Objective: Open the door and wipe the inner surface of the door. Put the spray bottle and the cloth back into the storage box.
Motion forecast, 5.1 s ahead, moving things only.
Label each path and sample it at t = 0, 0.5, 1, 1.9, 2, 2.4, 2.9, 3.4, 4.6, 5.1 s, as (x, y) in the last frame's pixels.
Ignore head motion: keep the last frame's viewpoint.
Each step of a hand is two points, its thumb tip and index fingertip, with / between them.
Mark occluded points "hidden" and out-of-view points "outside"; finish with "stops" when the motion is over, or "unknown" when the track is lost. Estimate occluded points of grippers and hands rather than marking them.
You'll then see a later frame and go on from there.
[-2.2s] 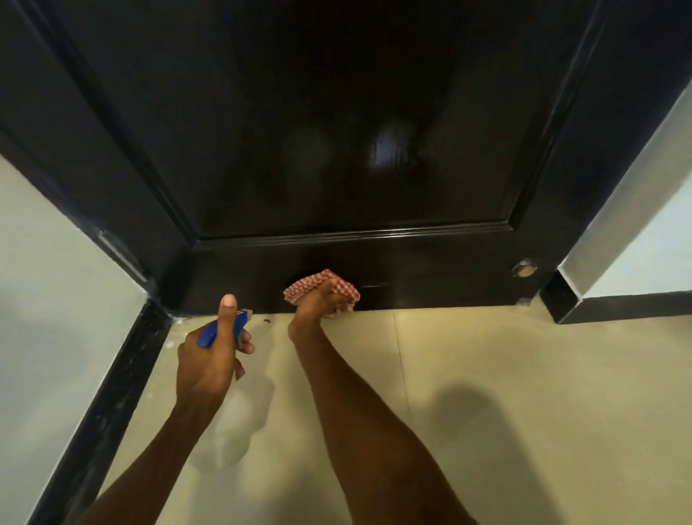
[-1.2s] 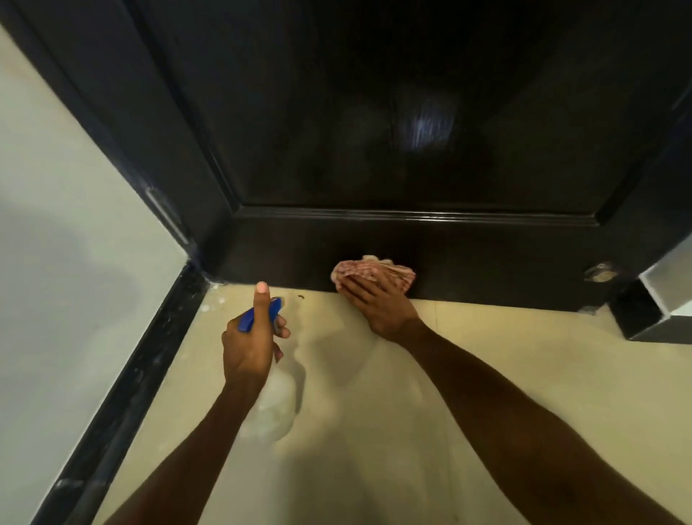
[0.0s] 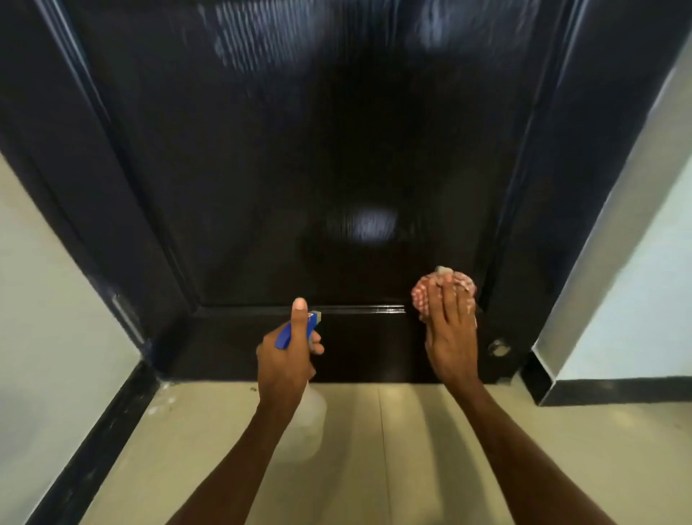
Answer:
white spray bottle with blue trigger: (302, 392) (352, 190) hidden hidden hidden hidden hidden hidden hidden hidden
red and white checkered cloth: (443, 292) (552, 174) hidden hidden hidden hidden hidden hidden hidden hidden
left hand: (297, 307)/(317, 337) (331, 101)/(368, 152) unknown
right hand: (434, 317)/(436, 278) (543, 170)/(585, 163) unknown

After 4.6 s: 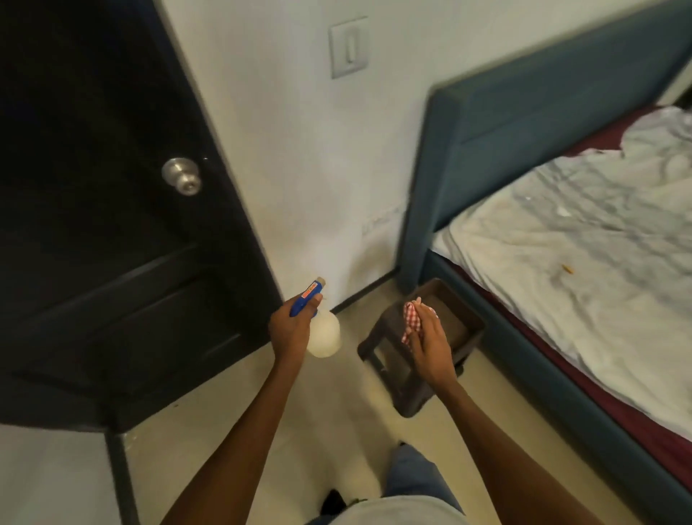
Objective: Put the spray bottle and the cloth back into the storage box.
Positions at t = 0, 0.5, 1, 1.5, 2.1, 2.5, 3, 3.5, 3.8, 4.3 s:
white spray bottle with blue trigger: (318, 322) (425, 292) (426, 303) stops
red and white checkered cloth: (412, 320) (488, 307) (489, 318) (505, 314) (497, 244) (463, 231) (445, 237) (464, 226) (440, 232) (442, 238)
left hand: (319, 298)/(312, 301) (432, 278)/(425, 276) (438, 286)/(428, 284) (444, 285)/(429, 278) (491, 253)/(482, 241) (466, 237)/(452, 223) (399, 241)/(402, 237) (471, 232)/(452, 218) (436, 230)/(431, 222) (436, 233)/(432, 227)
right hand: (410, 330)/(418, 304) (486, 310)/(489, 295) (487, 314)/(483, 306) (500, 305)/(497, 298) (513, 222)/(481, 237) (472, 226)/(462, 226) (473, 196)/(468, 196) (461, 203)/(457, 199) (451, 235)/(440, 207) (447, 243)/(439, 214)

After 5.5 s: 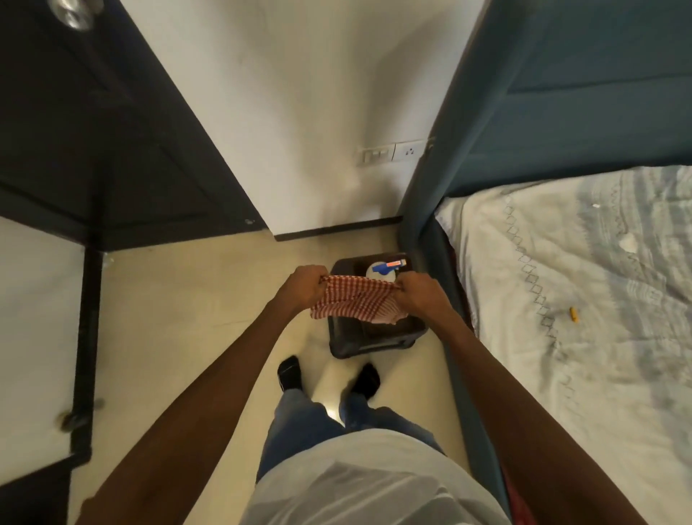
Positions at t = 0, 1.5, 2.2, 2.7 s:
left hand: (327, 279)/(327, 279) (340, 333)/(349, 328) (361, 265)/(354, 261) (353, 264)/(347, 261)
right hand: (393, 289)/(397, 293) (380, 323)/(378, 327) (364, 330)/(373, 329) (364, 327)/(372, 328)

